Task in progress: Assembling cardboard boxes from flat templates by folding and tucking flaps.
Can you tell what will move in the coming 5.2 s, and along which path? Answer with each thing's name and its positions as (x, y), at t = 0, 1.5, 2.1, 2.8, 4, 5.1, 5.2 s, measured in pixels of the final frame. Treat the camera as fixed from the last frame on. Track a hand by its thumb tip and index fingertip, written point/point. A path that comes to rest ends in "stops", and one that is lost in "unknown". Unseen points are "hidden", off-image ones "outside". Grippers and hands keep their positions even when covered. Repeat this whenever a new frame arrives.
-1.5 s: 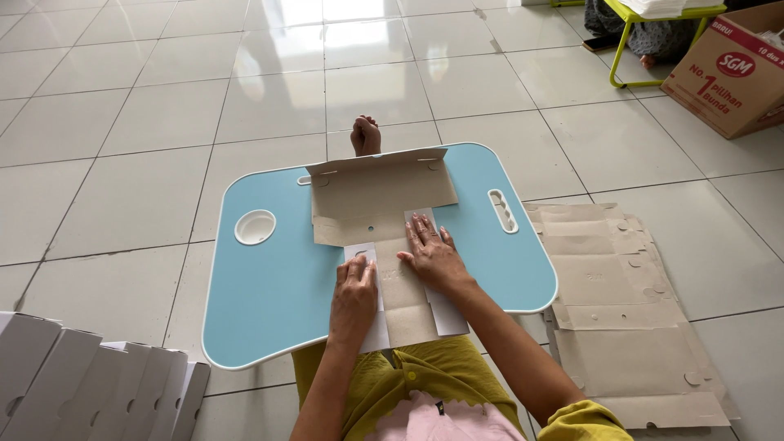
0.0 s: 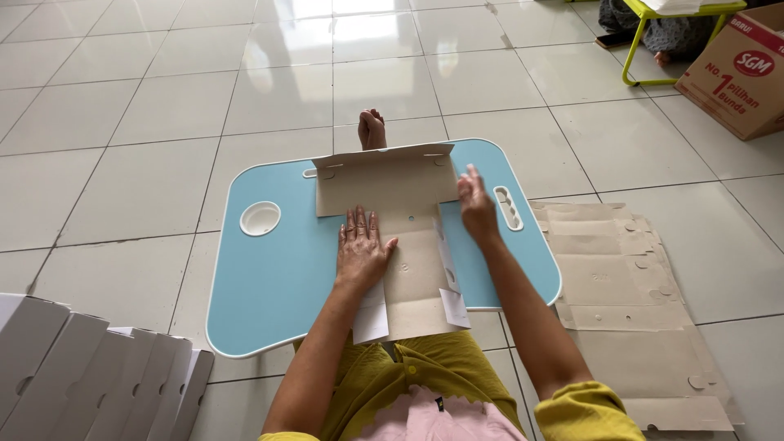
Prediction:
brown and white cardboard box template: (398, 233) (396, 238) (393, 244) (401, 245) (404, 242) (398, 254) (400, 254)
left hand: (397, 239)/(373, 214) (400, 252)/(375, 226) (312, 209)/(310, 190) (344, 177)/(334, 152) (363, 372)/(332, 306) (367, 340)/(362, 313) (362, 340)/(360, 316)
right hand: (462, 181)/(469, 166) (449, 157)/(441, 153) (402, 188)/(407, 169) (404, 187)/(410, 166) (508, 328)/(504, 274) (457, 326)/(459, 306) (458, 322)/(460, 304)

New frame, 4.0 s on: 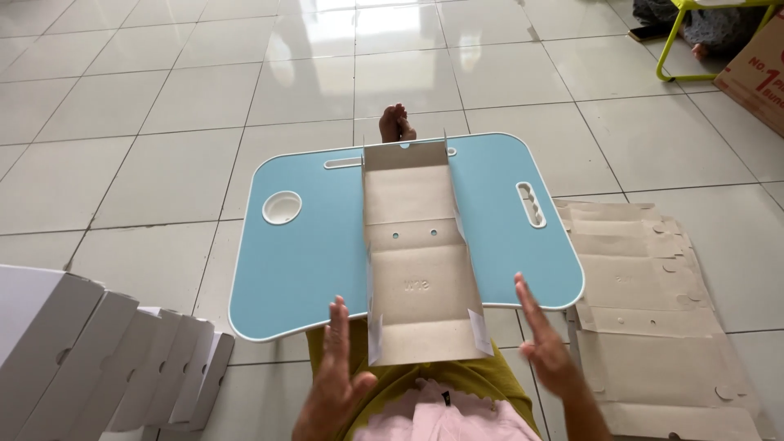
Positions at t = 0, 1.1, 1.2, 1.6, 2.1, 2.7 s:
brown and white cardboard box template: (416, 247) (411, 258) (412, 259) (412, 259) (403, 256) (394, 250)
left hand: (372, 379)/(342, 310) (377, 345)/(372, 317) (371, 345)/(371, 320) (363, 335)/(361, 319) (355, 325)/(348, 294) (442, 343)/(446, 310)
right hand: (522, 340)/(520, 284) (468, 334)/(472, 314) (470, 330)/(472, 312) (473, 311)/(473, 304) (472, 306)/(468, 295) (454, 319)/(451, 299)

